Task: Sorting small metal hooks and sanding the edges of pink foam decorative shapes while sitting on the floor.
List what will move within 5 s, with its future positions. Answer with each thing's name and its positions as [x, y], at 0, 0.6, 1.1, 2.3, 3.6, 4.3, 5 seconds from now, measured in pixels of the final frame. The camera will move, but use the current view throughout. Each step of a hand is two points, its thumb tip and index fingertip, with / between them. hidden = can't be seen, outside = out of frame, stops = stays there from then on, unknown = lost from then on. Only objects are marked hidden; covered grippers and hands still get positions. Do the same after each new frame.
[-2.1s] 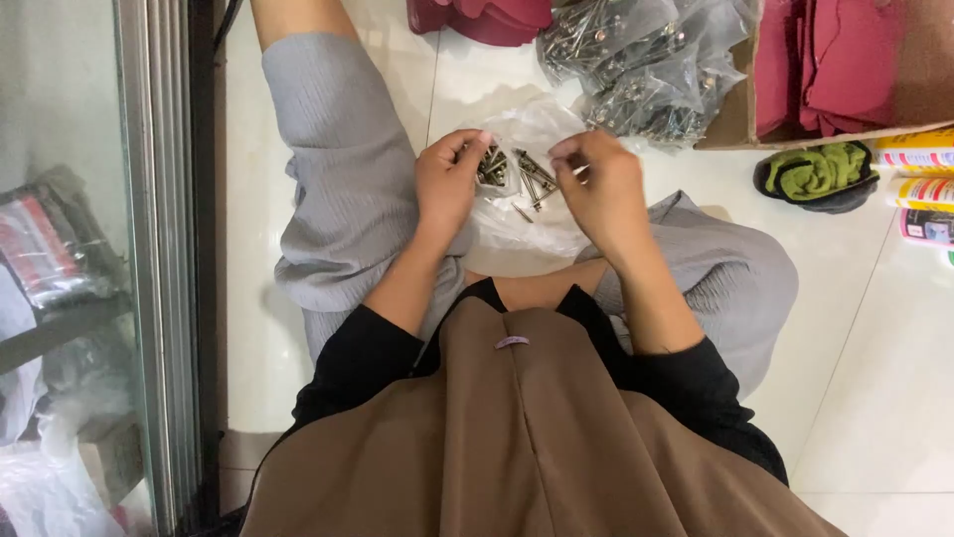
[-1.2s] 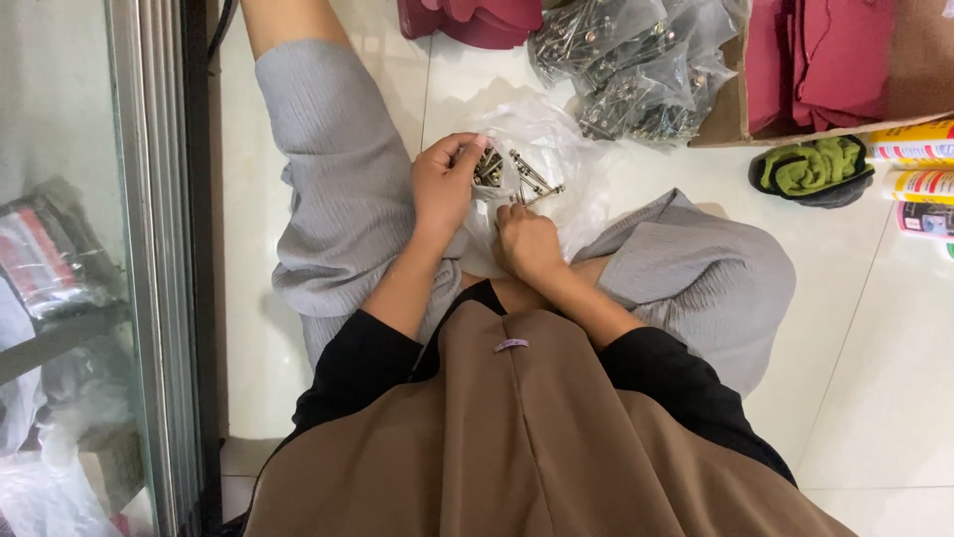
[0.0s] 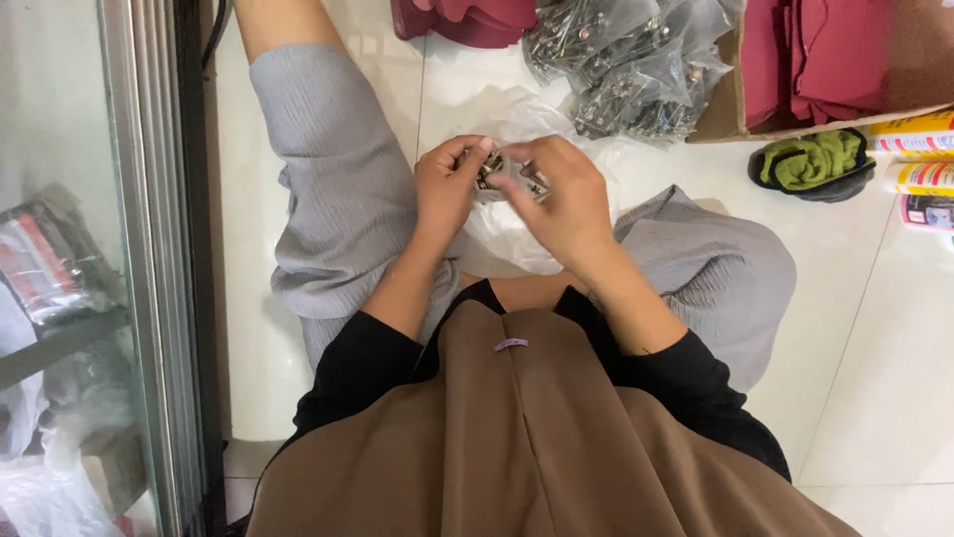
left hand: [487, 141]/[491, 144] [473, 138]/[481, 139] [477, 138]/[485, 140] [478, 140]/[484, 142] [483, 142]/[487, 142] [487, 143]/[493, 142] [462, 137]/[469, 139]
right hand: [493, 175]/[505, 154] [539, 183]/[544, 172] [529, 198]/[533, 188] [515, 215]/[516, 205] [526, 201]/[533, 190] [538, 196]/[543, 184] [528, 174]/[534, 180]

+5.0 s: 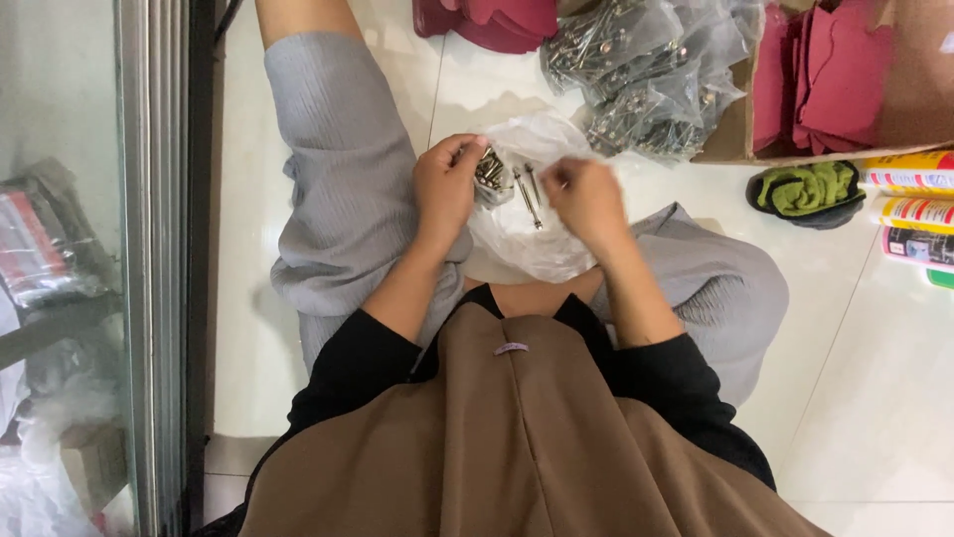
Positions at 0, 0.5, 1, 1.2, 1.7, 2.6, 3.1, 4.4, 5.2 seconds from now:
small clear bag of metal hooks: [490, 173] [487, 169] [498, 170] [503, 170] [511, 176] [507, 174] [510, 175] [528, 194] [571, 236]
small metal hook: hidden hidden [530, 209] [558, 207] [557, 182] hidden hidden hidden hidden
left hand: [482, 139]/[488, 141] [477, 137]/[484, 141] [493, 140]/[497, 142] [498, 139]/[504, 141] [516, 146]/[519, 145] [506, 140]/[510, 140] [505, 141]/[507, 141] [515, 177]/[519, 166] [558, 255]/[569, 239]
right hand: [542, 180]/[547, 186] [514, 190]/[523, 179] [525, 200]/[529, 187] [557, 205]/[560, 188] [550, 182]/[562, 162] [531, 218]/[538, 204] [510, 193]/[523, 189] [515, 228]/[544, 170] [576, 260]/[583, 236]

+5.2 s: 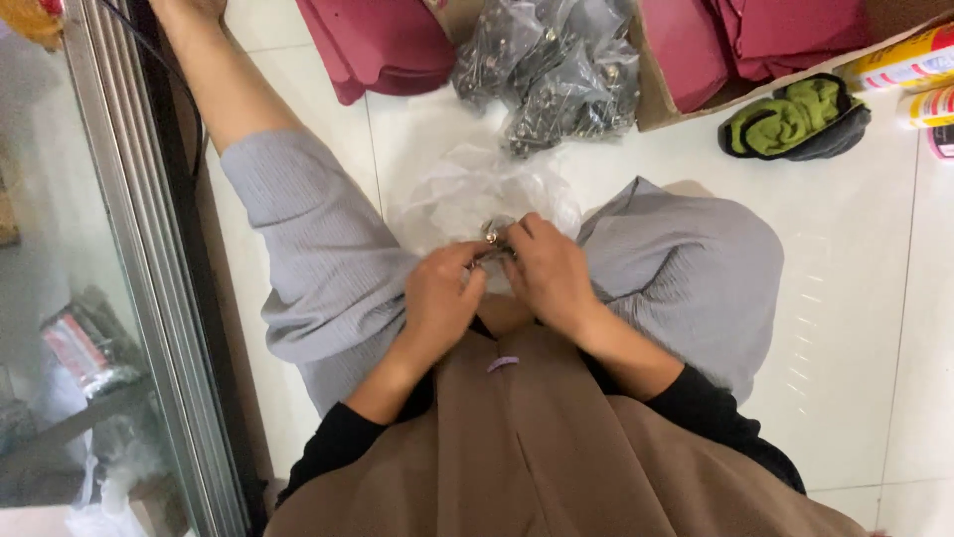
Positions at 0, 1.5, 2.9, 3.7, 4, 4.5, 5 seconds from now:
large translucent white plastic bag: [489, 197] [479, 257] [473, 250] [472, 261] [499, 274] [517, 262] [496, 254]
small clear bag of metal hooks: [493, 243] [510, 263] [471, 284] [474, 276] [496, 274] [511, 276] [481, 257]
small clear bag of metal hooks: [549, 116] [549, 116] [583, 239] hidden hidden hidden hidden
left hand: [481, 265]/[490, 247] [400, 271]/[402, 274] [425, 300]/[423, 304] [395, 290]/[392, 291] [392, 296]/[377, 307] [447, 329]/[418, 343] [401, 269]/[406, 274]
right hand: [510, 264]/[508, 240] [534, 289]/[534, 289] [631, 228]/[643, 239] [550, 320]/[551, 321] [628, 321]/[625, 316] [613, 139]/[622, 117] [639, 97]/[648, 109]

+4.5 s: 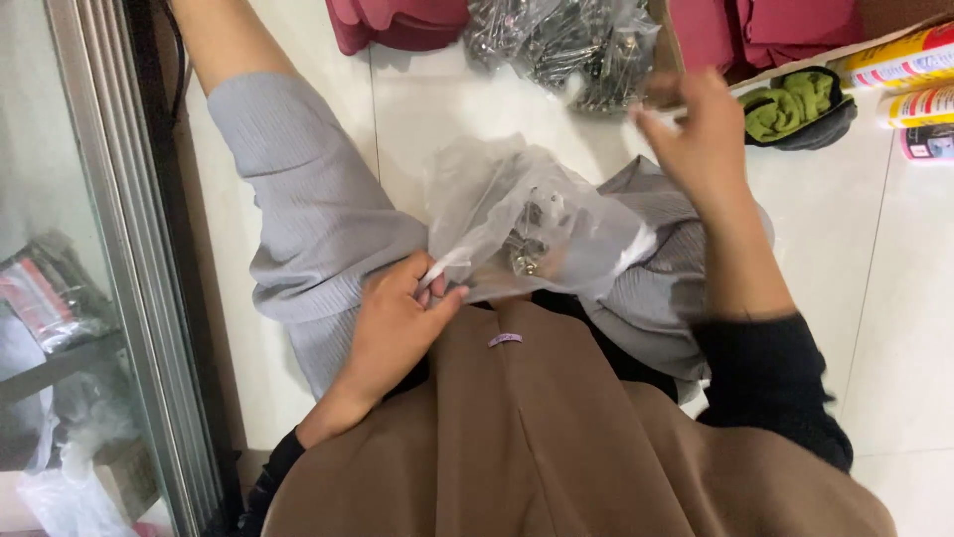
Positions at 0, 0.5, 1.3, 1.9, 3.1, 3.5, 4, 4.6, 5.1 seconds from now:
large translucent white plastic bag: [534, 227] [512, 216] [503, 220] [505, 228] [493, 234] [500, 230] [495, 226] [483, 232] [495, 215]
small clear bag of metal hooks: [529, 239] [503, 216] hidden hidden hidden hidden hidden hidden hidden
small clear bag of metal hooks: [614, 72] [611, 73] [484, 199] hidden hidden hidden hidden hidden hidden
small clear bag of metal hooks: [563, 52] [563, 52] [563, 52] [542, 56] [477, 203] hidden hidden hidden hidden
small clear bag of metal hooks: hidden hidden hidden hidden [543, 49] [543, 49] [534, 45] [453, 212] hidden
small clear bag of metal hooks: hidden hidden hidden hidden hidden hidden hidden [541, 46] [562, 33]
left hand: [461, 291]/[433, 304] [420, 225]/[423, 232] [433, 226]/[427, 174] [440, 242]/[435, 179] [431, 235]/[427, 179] [433, 238]/[439, 177] [434, 228]/[424, 171] [421, 206]/[424, 158] [415, 197]/[417, 151]
right hand: [633, 108]/[644, 87] [652, 74]/[660, 86] [499, 209]/[506, 209] [547, 9]/outside [510, 223]/[513, 228] [579, 12]/outside [573, 17]/[573, 16] [469, 175]/[467, 165] outside

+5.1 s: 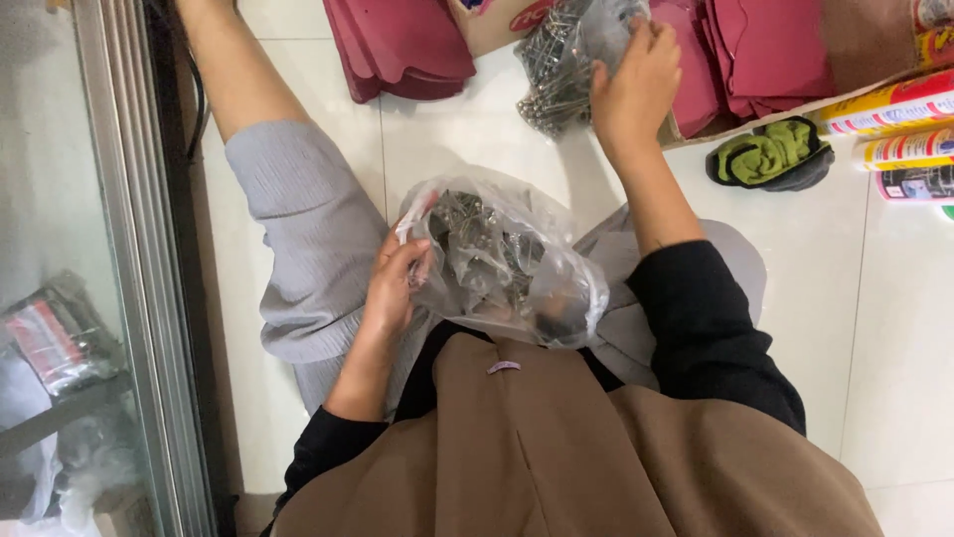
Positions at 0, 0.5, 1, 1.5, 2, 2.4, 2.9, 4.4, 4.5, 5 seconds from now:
large translucent white plastic bag: [504, 258] [506, 259] [510, 269] [506, 246] [511, 232] [511, 233] [498, 226] [497, 245] [491, 236] [489, 237]
small clear bag of metal hooks: [563, 92] [570, 96] [521, 250] [524, 231] [515, 219] [513, 209] hidden hidden hidden hidden
small clear bag of metal hooks: hidden hidden [614, 80] [614, 80] [599, 78] [604, 98] [463, 188] hidden hidden hidden
small clear bag of metal hooks: hidden [555, 48] [555, 48] [555, 48] [555, 48] [555, 48] [555, 48] [474, 218] [472, 227] hidden
left hand: [428, 243]/[429, 199] [434, 247]/[431, 196] [441, 245]/[442, 184] [449, 235]/[455, 169] [450, 241]/[459, 218] [449, 233]/[440, 187] [412, 220]/[415, 183] [421, 230]/[422, 180] [419, 229]/[419, 176] [433, 241]/[432, 191]
right hand: [601, 61]/[638, 21] [597, 81]/[597, 94] [539, 198]/[525, 199] [521, 226]/[515, 207] [605, 89]/[616, 78] [641, 108]/[635, 104] [493, 217]/[470, 202] [515, 190]/[507, 194] [507, 256]/[494, 244] outside/[643, 5]

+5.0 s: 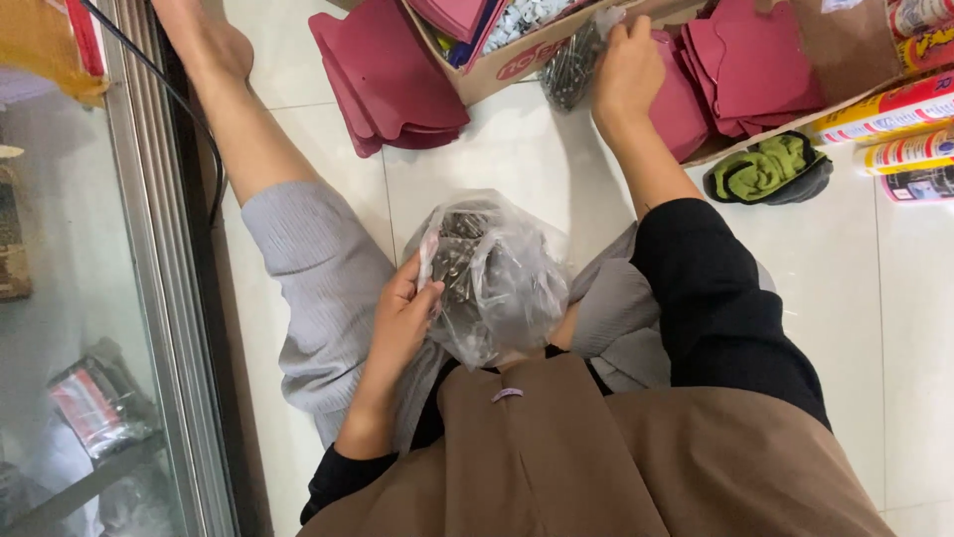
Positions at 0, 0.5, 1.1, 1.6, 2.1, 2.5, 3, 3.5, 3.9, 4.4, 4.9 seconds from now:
large translucent white plastic bag: [492, 276] [494, 280] [490, 269] [496, 265] [509, 257] [523, 249] [515, 250] [603, 245] [882, 246] [872, 242] [928, 264]
small clear bag of metal hooks: [575, 64] [562, 192] [460, 249] hidden hidden hidden hidden hidden hidden hidden hidden
cardboard box of pink foam shapes: [753, 72] [753, 72] [753, 72] [753, 72] [753, 72] [753, 72] [753, 72] [753, 72] [753, 72] [756, 62] [721, 90]
left hand: [439, 284]/[434, 236] [444, 274]/[421, 245] [440, 267]/[418, 231] [433, 269]/[424, 239] [496, 336]/[491, 325] [503, 328]/[504, 303] [479, 309]/[429, 287] [567, 308]/[496, 261] [739, 279]/[725, 201] [676, 178]/[676, 147] [630, 196]/[629, 203]
right hand: [626, 35]/[622, 44] [604, 158]/[598, 161] [481, 305]/[478, 295] [583, 252]/[579, 258] [569, 242]/[572, 218] [496, 293]/[494, 290] [487, 302]/[507, 303] [595, 315]/[633, 341] outside outside [784, 195]/[790, 181]

